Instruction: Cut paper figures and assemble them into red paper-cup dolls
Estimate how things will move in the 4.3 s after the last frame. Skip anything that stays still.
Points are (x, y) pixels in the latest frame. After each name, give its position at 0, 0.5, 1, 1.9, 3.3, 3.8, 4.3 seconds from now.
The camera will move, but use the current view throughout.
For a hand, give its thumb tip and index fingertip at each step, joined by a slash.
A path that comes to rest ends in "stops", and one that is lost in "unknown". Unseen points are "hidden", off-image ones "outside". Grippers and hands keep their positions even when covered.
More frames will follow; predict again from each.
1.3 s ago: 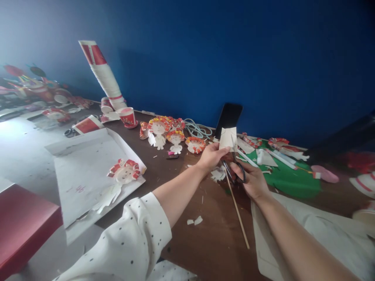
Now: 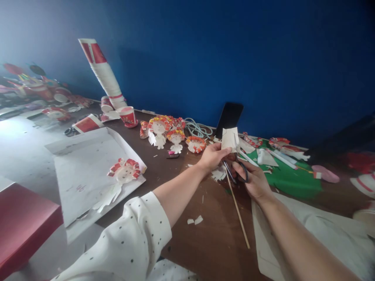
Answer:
white paper piece: (230, 140) (229, 139) (229, 139) (227, 142) hidden (238, 148) (240, 148)
black-handled scissors: (237, 159) (237, 160) (237, 160) (238, 161) (241, 159) (245, 158) (246, 158)
right hand: (233, 164)/(228, 158) (233, 164)/(228, 158) (233, 164)/(228, 159) (234, 164)/(233, 170) (237, 161)/(236, 168) (242, 160)/(241, 169) (241, 160)/(240, 167)

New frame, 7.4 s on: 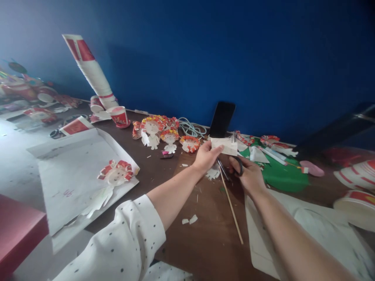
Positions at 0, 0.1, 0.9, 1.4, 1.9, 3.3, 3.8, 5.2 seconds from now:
left hand: (225, 146)/(221, 145) (225, 147)/(222, 145) (219, 142)/(216, 143) (219, 142)/(218, 143) (218, 142)/(218, 143) (219, 142)/(216, 145) (221, 143)/(214, 147) (226, 149)/(222, 151)
right hand: (231, 158)/(228, 161) (234, 156)/(231, 158) (226, 162)/(221, 157) (225, 162)/(221, 156) (225, 162)/(221, 157) (224, 161)/(220, 158) (226, 161)/(222, 157) (229, 159)/(230, 168)

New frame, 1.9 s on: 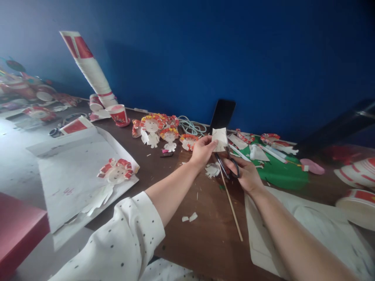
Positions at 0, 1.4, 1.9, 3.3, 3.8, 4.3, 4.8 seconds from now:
white paper piece: (220, 139) (219, 139) (220, 141) (225, 145) (227, 147) (231, 148) (231, 147)
black-handled scissors: (229, 158) (229, 158) (231, 158) (236, 157) (237, 158) stops
left hand: (218, 140)/(218, 141) (219, 140)/(215, 143) (221, 141)/(214, 145) (226, 147)/(222, 149) (228, 147)/(223, 151) (236, 149)/(227, 161) (236, 149)/(229, 162)
right hand: (225, 160)/(221, 155) (224, 159)/(220, 156) (226, 159)/(222, 155) (229, 157)/(230, 166) (229, 159)/(229, 164) stops

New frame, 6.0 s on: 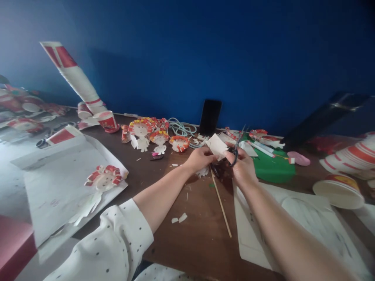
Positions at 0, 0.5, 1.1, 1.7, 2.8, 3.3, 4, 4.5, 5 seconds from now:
white paper piece: (217, 146) (222, 143) (211, 135) (211, 136) (210, 136) (209, 138) (210, 141) stops
black-handled scissors: (236, 148) (231, 149) (219, 155) (219, 155) (219, 156) stops
left hand: (219, 156)/(214, 158) (219, 150)/(216, 152) (212, 142)/(208, 145) (212, 142)/(208, 145) (212, 143)/(208, 146) (210, 141)/(208, 144) (212, 145)/(210, 148) stops
right hand: (226, 152)/(226, 144) (221, 152)/(222, 149) (213, 157)/(209, 153) (214, 157)/(209, 154) (212, 158)/(209, 152) (210, 159)/(208, 154) (211, 158)/(213, 165) stops

